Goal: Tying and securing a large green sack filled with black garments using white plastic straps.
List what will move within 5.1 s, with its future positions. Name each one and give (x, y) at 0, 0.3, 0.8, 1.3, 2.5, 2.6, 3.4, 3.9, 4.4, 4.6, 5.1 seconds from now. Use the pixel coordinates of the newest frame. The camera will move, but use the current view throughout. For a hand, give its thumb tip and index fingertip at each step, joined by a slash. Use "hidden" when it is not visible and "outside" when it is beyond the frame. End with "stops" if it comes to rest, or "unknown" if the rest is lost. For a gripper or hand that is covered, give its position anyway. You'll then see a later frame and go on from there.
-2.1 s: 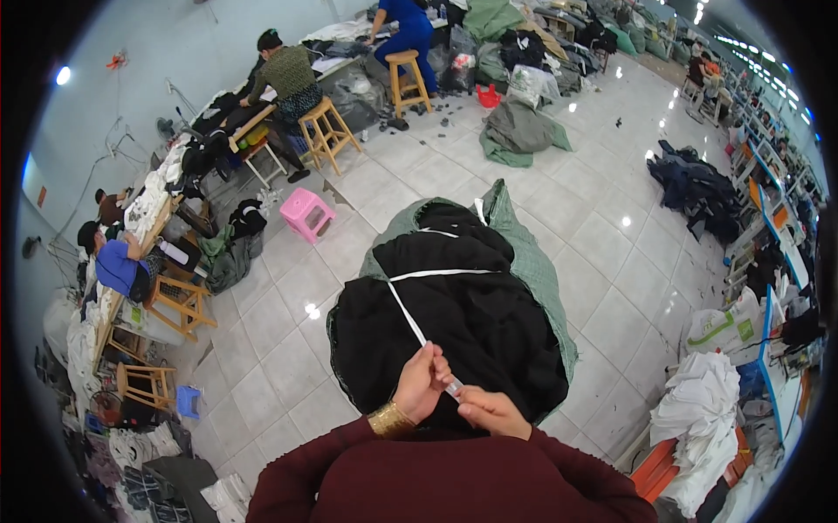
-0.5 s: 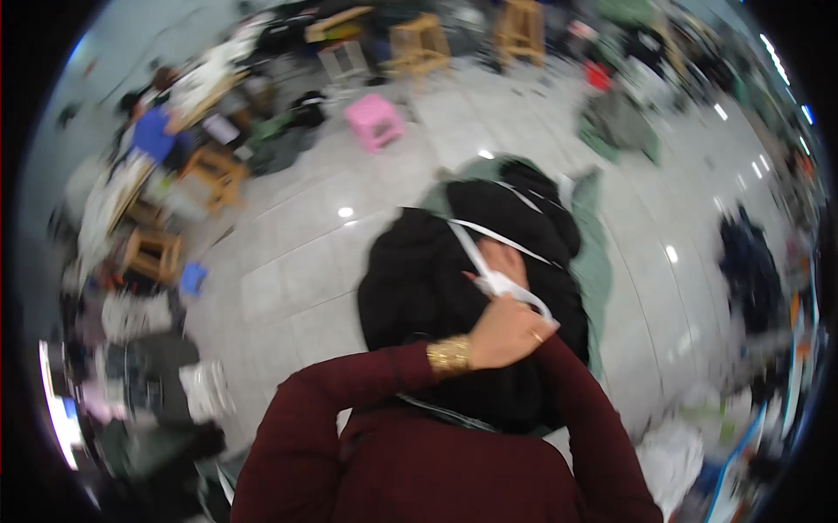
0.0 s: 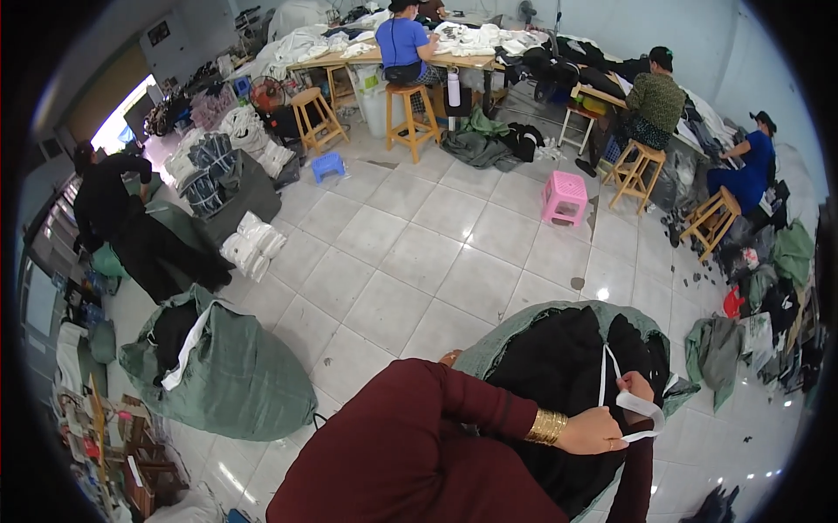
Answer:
white plastic strap: (615, 396) (617, 392) (593, 414) (624, 442) (609, 431) (609, 435) (606, 428) stops
left hand: (622, 445)/(599, 445) (617, 459)/(594, 457) (584, 473)/(578, 461) (580, 484)/(588, 486) (602, 466)/(601, 464) (600, 466)/(600, 465) (599, 458)/(597, 455) (597, 456)/(595, 454) (597, 453)/(596, 452) (589, 454)/(596, 455) (600, 455)/(598, 458)
right hand: (620, 380)/(625, 385) (617, 373)/(616, 385) (617, 393)/(600, 407) (626, 461)/(618, 460) (612, 483)/(610, 487) (612, 481)/(610, 486) (597, 466)/(598, 465) (594, 463)/(594, 462) (591, 457)/(592, 458) (593, 455)/(594, 459) (603, 456)/(603, 453)

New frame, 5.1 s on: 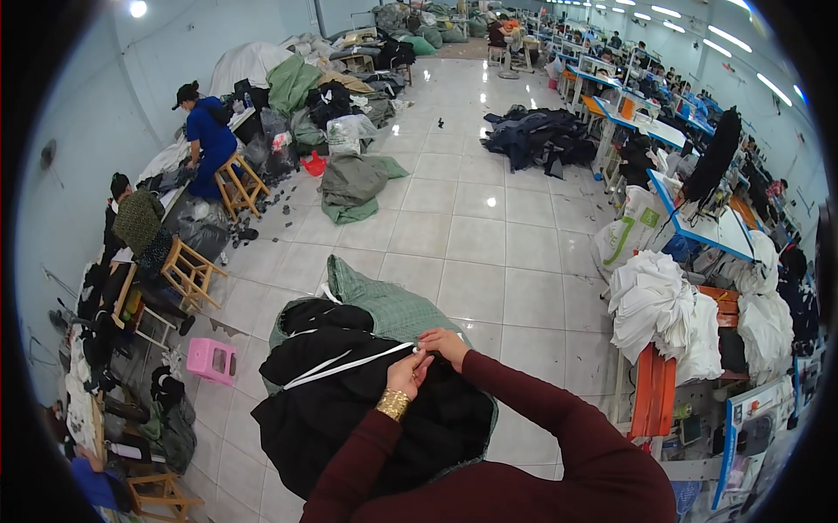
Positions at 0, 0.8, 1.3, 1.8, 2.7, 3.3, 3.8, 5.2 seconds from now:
white plastic strap: (389, 352) (380, 356) (361, 361) (378, 370) (393, 423) (342, 450) (402, 433) (377, 449)
left hand: (419, 351)/(424, 350) (411, 366)/(412, 374) (334, 371)/(331, 364) (347, 384)/(338, 385) (381, 366)/(377, 365) (300, 458)/(304, 444) (361, 460)/(352, 451) (317, 500)/(319, 492)
right hand: (421, 346)/(419, 345) (420, 363)/(414, 355) (409, 361)/(430, 377) (400, 372)/(406, 386) (325, 479)/(339, 492) (317, 490)/(330, 501) (330, 493)/(344, 493) (336, 476)/(344, 476)

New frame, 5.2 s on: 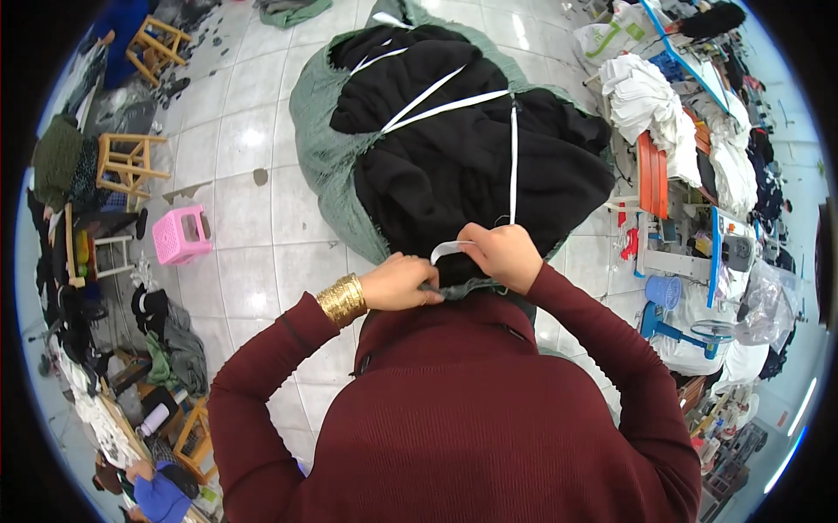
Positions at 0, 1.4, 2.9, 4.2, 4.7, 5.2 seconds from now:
white plastic strap: (513, 183) (496, 165) (491, 166) (486, 168) (488, 162) (499, 171)
left hand: (437, 299)/(429, 288) (433, 250)/(426, 242) (435, 261)/(422, 268) (454, 223)/(457, 212) (477, 183)/(475, 178) (504, 158)/(506, 169)
right hand: (463, 246)/(470, 242) (442, 244)/(438, 252) (425, 247)/(430, 252) (458, 232)/(453, 230) (478, 215)/(462, 228) (496, 219)/(488, 240)

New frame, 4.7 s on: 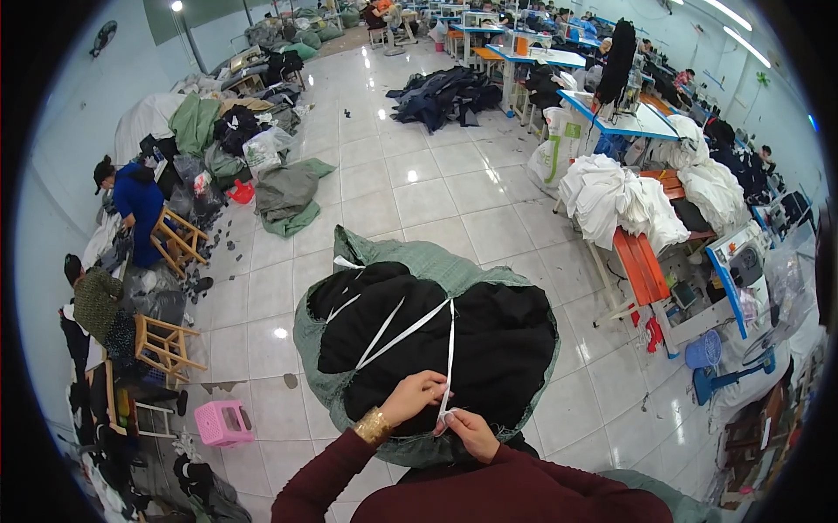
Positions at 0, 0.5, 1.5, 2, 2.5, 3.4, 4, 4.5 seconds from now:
white plastic strap: (449, 369) (453, 378) (450, 345) (463, 332) (457, 328) (452, 331) (491, 365) (491, 355)
left hand: (443, 389)/(444, 382) (456, 366)/(463, 371) (453, 319)/(456, 330) (453, 359)/(453, 363) (452, 363)/(449, 360) (465, 334)/(476, 340) (508, 319)/(516, 335) (514, 323)/(517, 334)
right hand: (448, 415)/(438, 427) (456, 418)/(455, 435) (449, 331)/(451, 351) (454, 275)/(457, 284) (445, 274)/(448, 287) (497, 369)/(471, 364) (450, 396)/(435, 392) (496, 294)/(483, 306)

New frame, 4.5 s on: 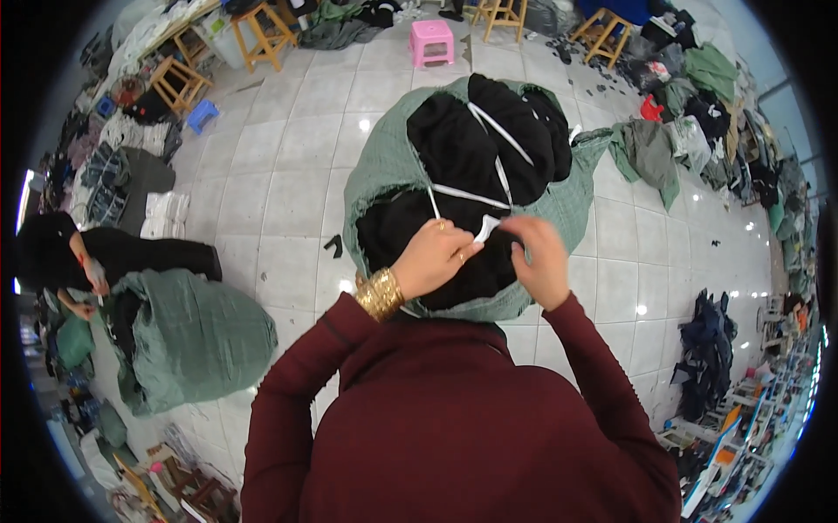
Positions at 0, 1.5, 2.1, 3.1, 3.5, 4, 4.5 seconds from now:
white plastic strap: (452, 209) (465, 230) (457, 218) (447, 206) (441, 200) (448, 203) (468, 200)
left hand: (479, 248)/(463, 253) (481, 292)/(480, 292) (465, 261)/(464, 264) (458, 264)/(451, 253) (472, 247)/(460, 255) (443, 189)/(441, 182) (436, 212)/(436, 204)
right hand: (518, 250)/(509, 223) (490, 266)/(490, 279) (468, 278)/(472, 277) (454, 281)/(467, 282) (455, 260)/(456, 257) (478, 213)/(486, 233) (461, 144)/(477, 151)

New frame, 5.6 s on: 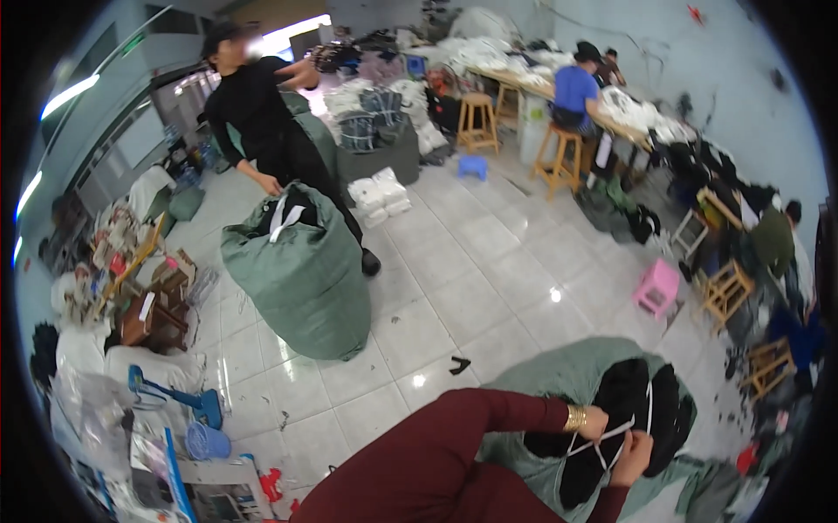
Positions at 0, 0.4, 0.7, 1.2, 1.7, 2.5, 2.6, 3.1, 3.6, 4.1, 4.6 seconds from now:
white plastic strap: (601, 441) (604, 437) (602, 437) (593, 452) (590, 438) (575, 427) (578, 426) (589, 428) (591, 427) (580, 424) (580, 427)
left hand: (594, 443)/(593, 437) (602, 437)/(595, 436) (606, 435)/(596, 433) (604, 448)/(595, 447) (573, 447)/(572, 440) (555, 457)/(562, 449) (566, 458)/(568, 449) (583, 450)/(575, 447) (581, 451)/(576, 446) (572, 445)/(569, 438) (572, 450)/(571, 443)
right hand: (631, 435)/(632, 436) (610, 438)/(614, 436) (600, 447)/(608, 442) (602, 460)/(607, 457) (589, 450)/(587, 458) (568, 446)/(565, 446) (575, 442)/(574, 446) (590, 448)/(592, 447) (589, 452)/(593, 445) (576, 451)/(576, 441) (580, 455)/(582, 449)

